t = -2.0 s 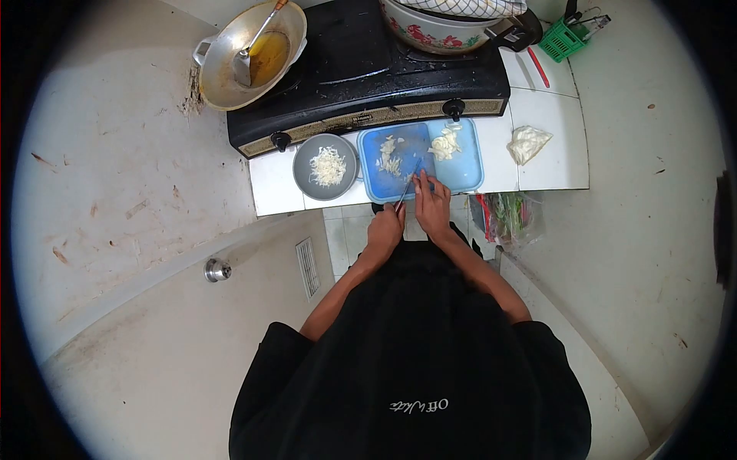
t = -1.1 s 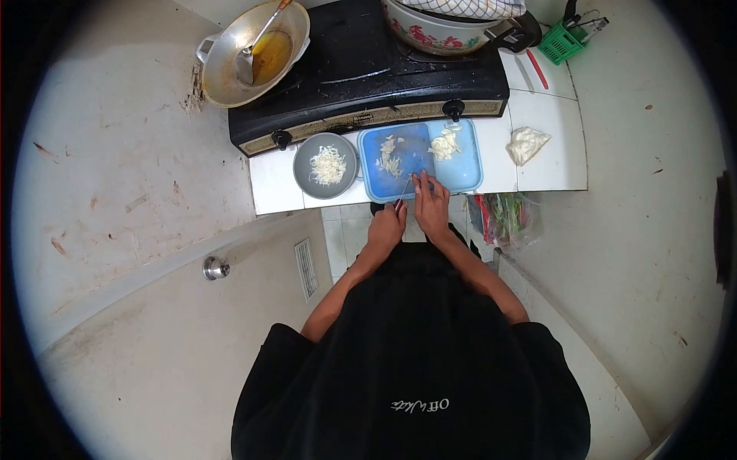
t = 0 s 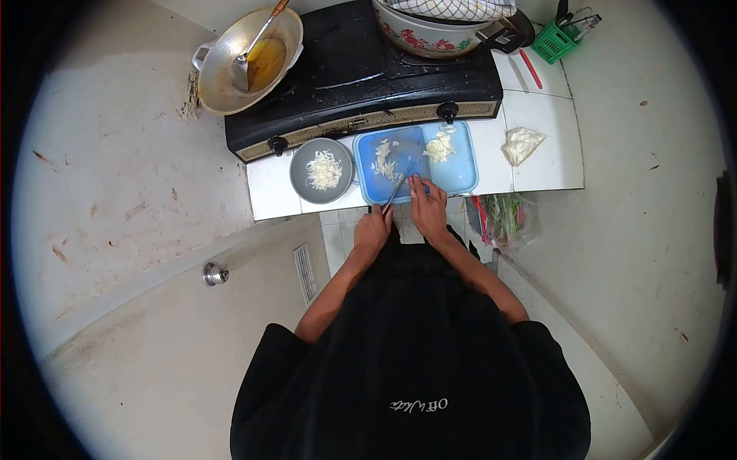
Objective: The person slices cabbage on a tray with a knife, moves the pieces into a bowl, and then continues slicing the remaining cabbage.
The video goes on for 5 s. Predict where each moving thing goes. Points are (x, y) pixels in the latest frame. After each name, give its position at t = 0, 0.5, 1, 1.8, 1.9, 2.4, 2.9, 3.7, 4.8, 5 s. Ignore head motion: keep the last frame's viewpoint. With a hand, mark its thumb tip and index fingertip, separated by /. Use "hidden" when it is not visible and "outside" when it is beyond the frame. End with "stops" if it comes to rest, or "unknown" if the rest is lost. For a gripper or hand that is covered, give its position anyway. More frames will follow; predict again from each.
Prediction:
small kitchen knife: (396, 189) (394, 192) (392, 188) (400, 188) (397, 186) (401, 190) (401, 187) (402, 180) (379, 170) (384, 171)
left hand: (392, 209)/(377, 213) (393, 208)/(382, 216) (394, 202)/(383, 208) (399, 202)/(386, 211) (398, 202)/(384, 211) (403, 206)/(392, 214) (403, 199)/(393, 208) (403, 198)/(393, 208) (379, 180)/(368, 189) (383, 179)/(376, 188)
right hand: (412, 193)/(415, 175) (411, 191)/(410, 172) (415, 187)/(415, 167) (412, 176)/(415, 161) (412, 175)/(418, 162) (412, 176)/(418, 163) (412, 177)/(419, 164) (414, 189)/(419, 166) (442, 156)/(442, 149) (458, 139)/(455, 126)

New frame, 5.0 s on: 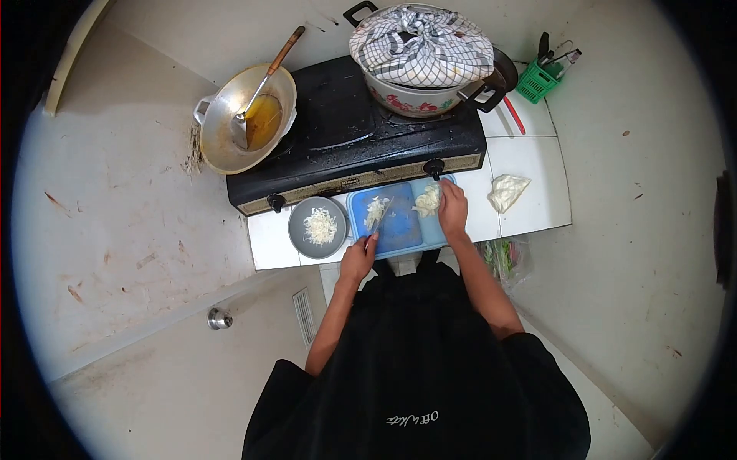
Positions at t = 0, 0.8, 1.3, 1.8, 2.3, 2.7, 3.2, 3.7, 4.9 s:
small kitchen knife: (375, 227) (371, 231) (373, 239) (377, 245) (377, 243) (382, 243) stops
small cabbage piece: (434, 195) (413, 215) (394, 228) (391, 229) stops
left hand: (374, 236)/(369, 242) (370, 238)/(367, 247) (371, 249)/(371, 259) (376, 252)/(373, 259) (376, 257)/(373, 265) (381, 259)/(375, 269) stops
right hand: (445, 193)/(441, 181) (413, 214)/(414, 204) (402, 231)/(397, 226) (399, 235)/(394, 229) (391, 229)/(391, 228) (393, 232)/(390, 228) stops

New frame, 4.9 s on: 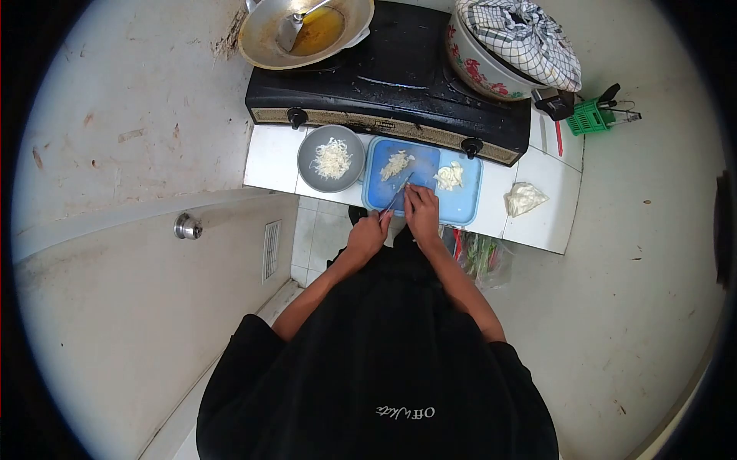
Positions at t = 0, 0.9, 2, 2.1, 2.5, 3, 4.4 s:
left hand: (390, 214)/(377, 221) (391, 204)/(377, 211) (393, 201)/(380, 206) (392, 208)/(379, 214) (390, 217)/(376, 223) (397, 201)/(383, 207) (392, 213)/(379, 219)

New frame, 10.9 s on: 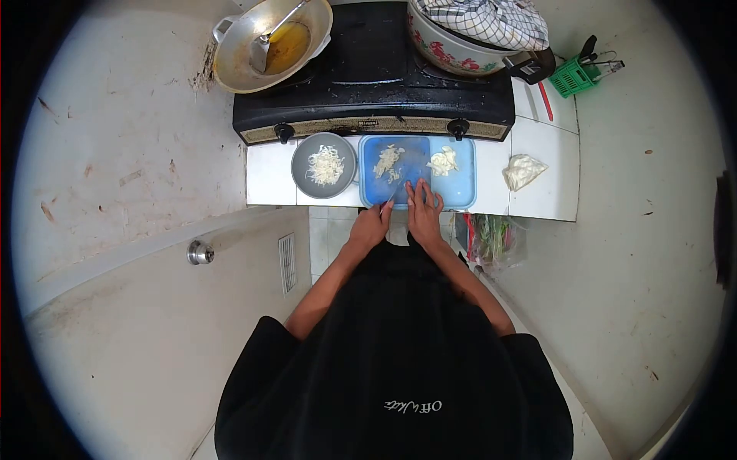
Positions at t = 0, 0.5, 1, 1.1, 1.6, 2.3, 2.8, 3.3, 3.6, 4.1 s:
left hand: (389, 203)/(381, 212) (391, 208)/(381, 219) (391, 197)/(377, 206) (387, 197)/(376, 205) (389, 213)/(377, 220) (391, 213)/(382, 220) (391, 214)/(383, 224) (395, 206)/(385, 213) (395, 213)/(387, 222) (398, 215)/(389, 225)

